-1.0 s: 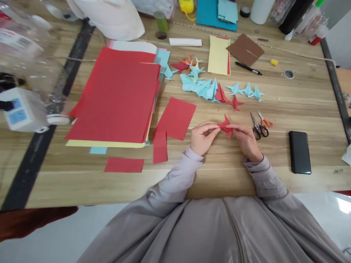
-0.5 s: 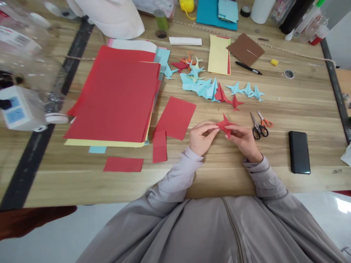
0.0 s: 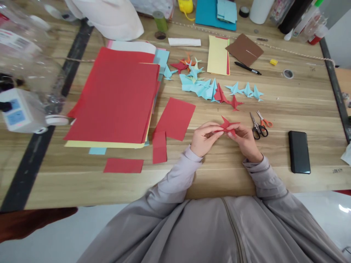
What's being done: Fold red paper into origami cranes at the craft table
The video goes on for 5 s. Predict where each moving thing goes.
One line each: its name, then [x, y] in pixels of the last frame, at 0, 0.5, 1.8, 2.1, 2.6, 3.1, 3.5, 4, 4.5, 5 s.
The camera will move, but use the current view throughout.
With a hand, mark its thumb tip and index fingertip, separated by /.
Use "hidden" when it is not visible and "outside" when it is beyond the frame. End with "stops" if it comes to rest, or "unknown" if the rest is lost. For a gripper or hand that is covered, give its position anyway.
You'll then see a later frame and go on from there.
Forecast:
red origami crane: [227, 126] [228, 127] [228, 133] [226, 134] [228, 134] [226, 133] stops
left hand: [223, 132]/[225, 130] [224, 135]/[226, 133] [227, 133]/[224, 137] [226, 131]/[221, 135] [230, 136]/[225, 136] [228, 133]/[220, 136] [228, 132]/[219, 135] [227, 131]/[217, 135] [226, 131]/[217, 134] [228, 134]/[218, 131]

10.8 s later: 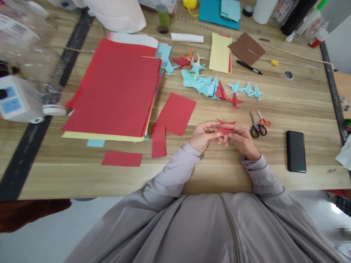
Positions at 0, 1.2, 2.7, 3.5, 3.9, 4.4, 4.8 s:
left hand: [225, 135]/[223, 126] [227, 136]/[225, 133] [226, 136]/[224, 136] [226, 132]/[221, 132] [227, 132]/[219, 132] stops

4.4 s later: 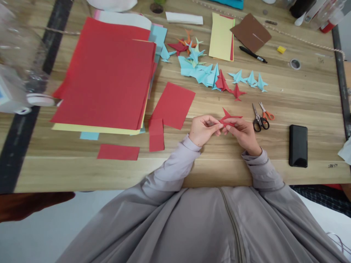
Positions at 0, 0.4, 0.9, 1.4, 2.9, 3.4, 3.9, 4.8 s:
left hand: [228, 125]/[220, 126] [227, 125]/[218, 124] [226, 124]/[219, 118] [226, 127]/[218, 120] [229, 132]/[220, 124] [228, 130]/[222, 124] [224, 128]/[224, 120] [222, 127]/[223, 119]

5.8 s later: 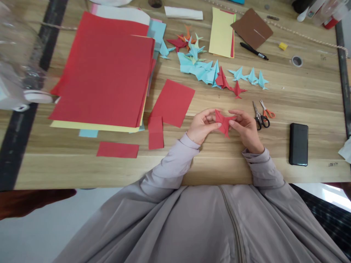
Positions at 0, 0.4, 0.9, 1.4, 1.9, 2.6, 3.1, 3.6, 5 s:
red origami crane: [224, 122] [225, 120] [225, 118] [225, 117] [221, 114] [221, 113] [222, 115] [223, 116] [224, 118]
left hand: [224, 125]/[221, 112] [226, 128]/[222, 104] [226, 127]/[229, 125] [227, 126]/[229, 124] [224, 122]/[225, 120] stops
right hand: [228, 122]/[228, 113] [228, 123]/[231, 111] [228, 124]/[229, 112] [228, 125]/[230, 110] [225, 128]/[225, 122] [225, 125]/[225, 123] [225, 126]/[225, 125] [226, 121]/[231, 124] [225, 121]/[232, 124]

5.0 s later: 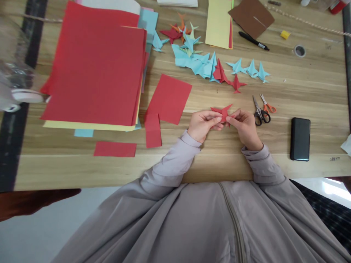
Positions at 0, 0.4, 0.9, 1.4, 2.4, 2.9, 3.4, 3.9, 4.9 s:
right hand: [224, 117]/[231, 120] [225, 116]/[233, 119] [226, 116]/[234, 121] [225, 117]/[232, 120] [223, 119]/[231, 121] [223, 121]/[229, 114] [226, 120]/[230, 112] [223, 119]/[227, 109] [223, 121]/[227, 109]

